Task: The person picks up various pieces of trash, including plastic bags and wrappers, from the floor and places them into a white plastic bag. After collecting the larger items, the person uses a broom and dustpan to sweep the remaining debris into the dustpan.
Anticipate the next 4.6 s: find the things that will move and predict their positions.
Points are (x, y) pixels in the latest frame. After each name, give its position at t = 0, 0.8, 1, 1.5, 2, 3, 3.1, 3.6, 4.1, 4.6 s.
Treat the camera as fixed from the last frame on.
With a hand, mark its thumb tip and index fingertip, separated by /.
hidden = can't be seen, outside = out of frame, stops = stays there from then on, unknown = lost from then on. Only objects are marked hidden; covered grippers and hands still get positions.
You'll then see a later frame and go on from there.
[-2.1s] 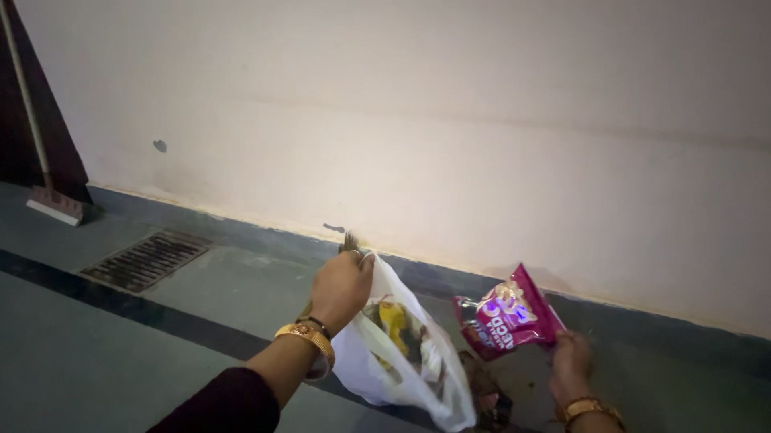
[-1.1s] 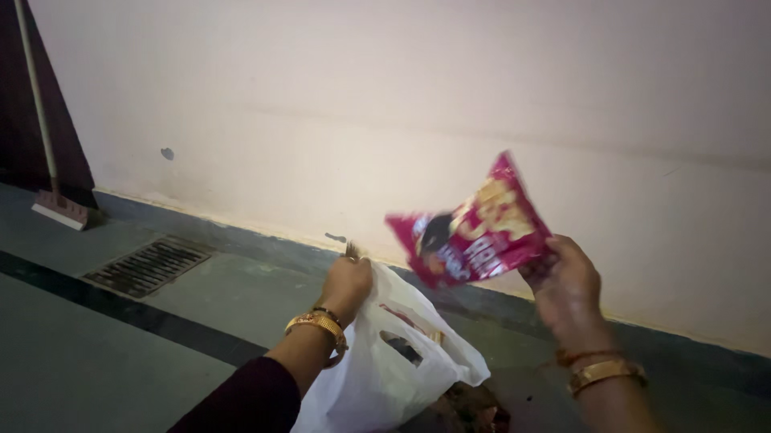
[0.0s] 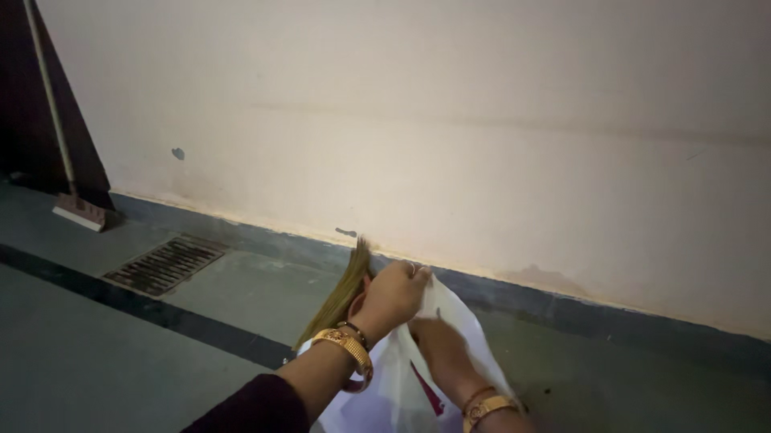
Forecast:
white plastic bag with red print: (398, 367) (382, 368) (394, 368) (409, 373) (410, 373) (371, 370) (372, 368) (366, 358) (358, 359) (379, 364)
magenta snack packet: (428, 391) (405, 323) (420, 332) (437, 347) (439, 346) (387, 313) (385, 311) (397, 315) (392, 324) (403, 333)
small pale scrap: hidden hidden hidden hidden hidden (396, 311) (398, 319) (395, 290) hidden hidden
left hand: (426, 269)/(419, 286) (356, 252)/(353, 269) (375, 257)/(369, 278) (390, 273)/(384, 297) (389, 274)/(383, 298) (362, 255)/(360, 271) (366, 254)/(363, 271) (358, 244)/(358, 261) (334, 252)/(335, 268) (361, 263)/(358, 284)
right hand: (412, 332)/(411, 334) (501, 292)/(500, 296) (522, 356)/(517, 351) (509, 409)/(510, 415) (515, 391)/(521, 386) (405, 315)/(403, 309) (403, 319)/(396, 312) (421, 309)/(406, 303) (503, 360)/(501, 354) (508, 411)/(515, 418)

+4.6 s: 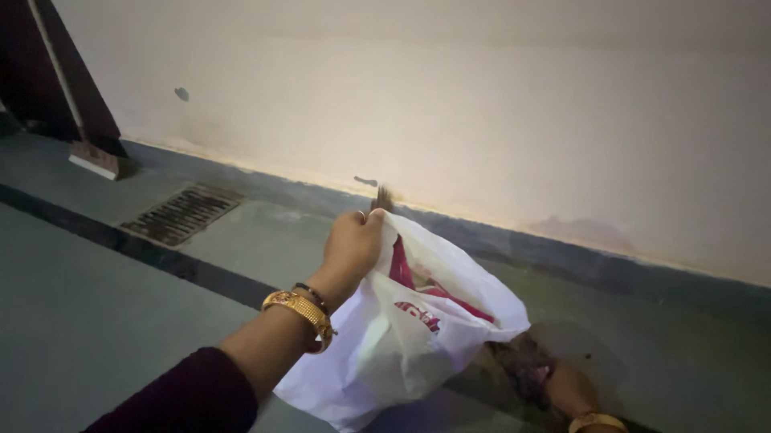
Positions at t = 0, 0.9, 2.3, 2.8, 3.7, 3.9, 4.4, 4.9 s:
white plastic bag with red print: (400, 322) (399, 320) (402, 311) (400, 322) (409, 327) (392, 324) (362, 318) (371, 316)
magenta snack packet: (428, 289) (424, 286) (427, 287) (450, 304) (427, 324) (422, 328) (395, 294) (400, 298)
dark dirty wrapper with maroon edge: (525, 367) (506, 359) (516, 219) (455, 251) (410, 291) (400, 300) (418, 279) (428, 278)
left hand: (378, 210)/(376, 234) (372, 212)/(376, 233) (380, 200)/(376, 217) (387, 198)/(381, 216) (414, 201)/(406, 217) (395, 199)/(386, 214) (352, 198)/(350, 212) (365, 210)/(363, 226)
right hand: (538, 367)/(544, 373) (526, 358)/(544, 358) (543, 198)/(553, 188) (498, 184)/(498, 179) (441, 292)/(416, 265) (443, 287)/(413, 257) (515, 284)/(514, 277) (534, 373)/(528, 367)

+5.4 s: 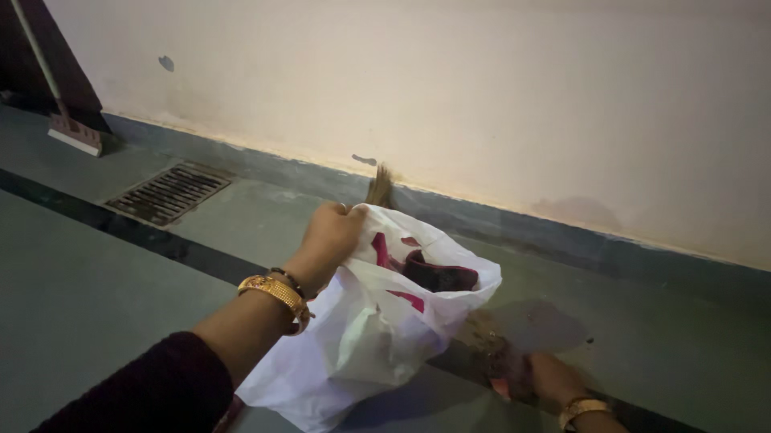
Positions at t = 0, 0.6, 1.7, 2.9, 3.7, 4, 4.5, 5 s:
white plastic bag with red print: (371, 315) (382, 318) (359, 318) (387, 296) (361, 294) (364, 293) (365, 293) (417, 275)
magenta snack packet: (398, 283) (402, 274) (384, 274) hidden (390, 275) (385, 276) (392, 276) (403, 258)
dark dirty wrapper with maroon edge: (438, 274) (449, 275) (427, 273) (489, 273) (418, 246) (425, 247) (424, 245) (430, 215)
small pink wrapper: (501, 386) (493, 364) (506, 312) hidden hidden hidden hidden hidden
left hand: (361, 207)/(362, 225) (371, 216)/(376, 236) (356, 207)/(356, 222) (379, 165)/(387, 188) (322, 176)/(332, 197) (317, 175)/(326, 192) (322, 169)/(332, 190) (335, 154)/(344, 170)
right hand: (518, 372)/(524, 369) (488, 345)/(489, 328) (512, 296)/(520, 290) (399, 252)/(405, 270) (444, 230)/(438, 214) (458, 212)/(459, 199) (473, 232)/(472, 236) (509, 181)/(506, 183)

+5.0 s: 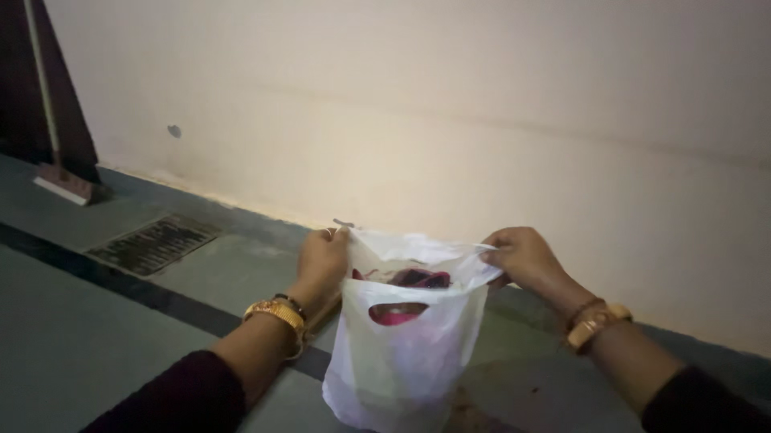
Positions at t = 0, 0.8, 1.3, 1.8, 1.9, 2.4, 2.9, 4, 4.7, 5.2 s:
white plastic bag with red print: (407, 331) (313, 305) (232, 325) (193, 319) (188, 318) (158, 337) (160, 340) (188, 323) stops
magenta snack packet: (395, 315) (334, 286) (238, 339) hidden hidden hidden hidden hidden hidden hidden
dark dirty wrapper with maroon edge: (419, 279) (337, 255) (236, 302) (180, 325) (175, 322) hidden hidden hidden hidden hidden
grass broom with red handle: (323, 316) (323, 316) (323, 316) (323, 316) (323, 316) (323, 316) (323, 316) (279, 333) (342, 309) (433, 321)
left hand: (344, 225)/(350, 238) (250, 186)/(261, 201) (160, 278)/(159, 271) (176, 355)/(158, 312) (172, 357)/(155, 318) (157, 391)/(130, 373) (133, 397)/(119, 377) outside (365, 377)/(367, 385) (342, 362)/(341, 370)
right hand: (484, 254)/(482, 256) (403, 239)/(394, 234) (297, 298)/(296, 285) (249, 325)/(247, 304) (247, 331)/(245, 306) (253, 395)/(256, 362) (215, 388)/(220, 358) (270, 387)/(282, 361) (361, 352)/(358, 336) (500, 379)/(480, 344)

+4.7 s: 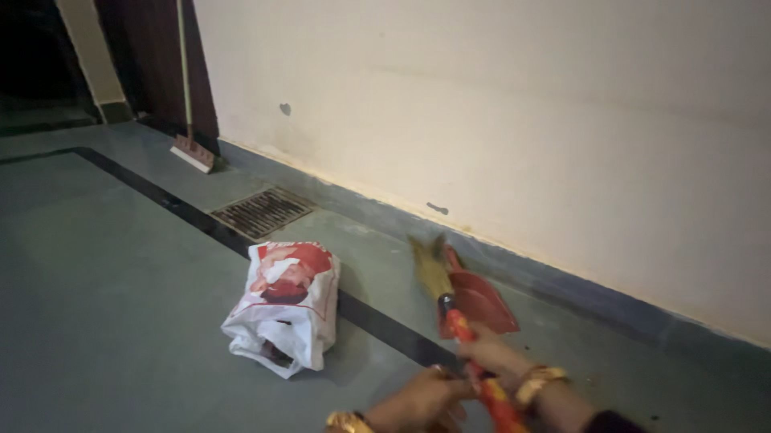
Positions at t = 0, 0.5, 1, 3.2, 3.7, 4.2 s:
grass broom with red handle: (448, 307) (539, 330) (580, 331) hidden hidden hidden
red dustpan: (479, 301) (479, 301) (472, 349) (391, 302) (438, 308) (441, 315)
left hand: (475, 386)/(473, 392) (450, 365)/(446, 371) (426, 324)/(422, 320) (399, 277)/(395, 281) (443, 283)/(437, 290) (448, 287)/(445, 289)
right hand: (462, 353)/(457, 335) (628, 413)/(599, 367) outside/(677, 382) unknown

